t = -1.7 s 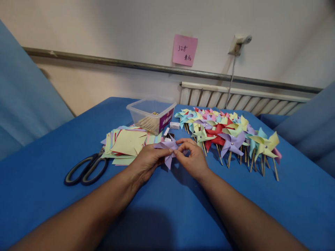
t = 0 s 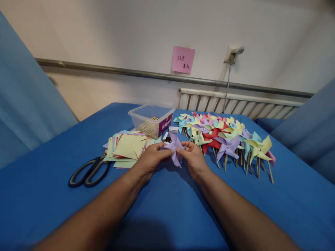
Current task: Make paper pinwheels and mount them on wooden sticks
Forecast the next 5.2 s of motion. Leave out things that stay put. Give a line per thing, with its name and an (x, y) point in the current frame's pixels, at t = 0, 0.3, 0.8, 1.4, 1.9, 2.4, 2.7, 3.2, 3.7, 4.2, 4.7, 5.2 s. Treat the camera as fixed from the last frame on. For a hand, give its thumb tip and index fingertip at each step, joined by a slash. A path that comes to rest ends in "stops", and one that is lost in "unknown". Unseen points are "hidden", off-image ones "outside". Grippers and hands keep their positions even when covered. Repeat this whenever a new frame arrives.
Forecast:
purple paper pinwheel: (174, 147) (175, 145) (171, 148) (166, 149) (166, 148) (168, 150) (168, 150) (169, 150) (168, 151) (170, 157) (175, 148) (173, 150)
left hand: (175, 153)/(176, 151) (178, 150)/(178, 147) (170, 147)/(170, 143) (164, 147)/(167, 141) (168, 150)/(168, 146) (170, 152)/(169, 148) (171, 152)/(168, 149) (170, 153)/(168, 150) (169, 153)/(168, 150) (170, 160)/(170, 156) (173, 153)/(171, 153) (174, 154)/(170, 155)
right hand: (176, 149)/(180, 145) (178, 146)/(183, 144) (177, 148)/(179, 141) (171, 160)/(167, 154) (173, 154)/(173, 157) (174, 152)/(175, 157) (175, 152)/(175, 157) (174, 152)/(175, 157) (174, 152)/(174, 155) (171, 155)/(175, 148) (176, 148)/(180, 144) (172, 151)/(177, 146)

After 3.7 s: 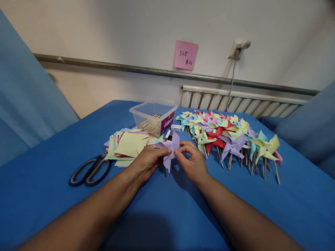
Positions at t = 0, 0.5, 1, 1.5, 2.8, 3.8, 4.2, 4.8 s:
purple paper pinwheel: (171, 150) (173, 156) (178, 147) (176, 149) (157, 136) (158, 136) (160, 138) (162, 138)
left hand: (172, 152)/(170, 149) (173, 159)/(173, 155) (176, 152)/(174, 152) (177, 153)/(173, 154) (156, 138)/(151, 139) (158, 139)/(152, 140) (160, 140)/(155, 142) (162, 140)/(155, 142)
right hand: (177, 151)/(177, 154) (175, 154)/(178, 147) (179, 147)/(183, 143) (176, 150)/(180, 145) (167, 144)/(170, 144) (173, 150)/(175, 154) (177, 159)/(176, 160) (177, 161)/(177, 163)

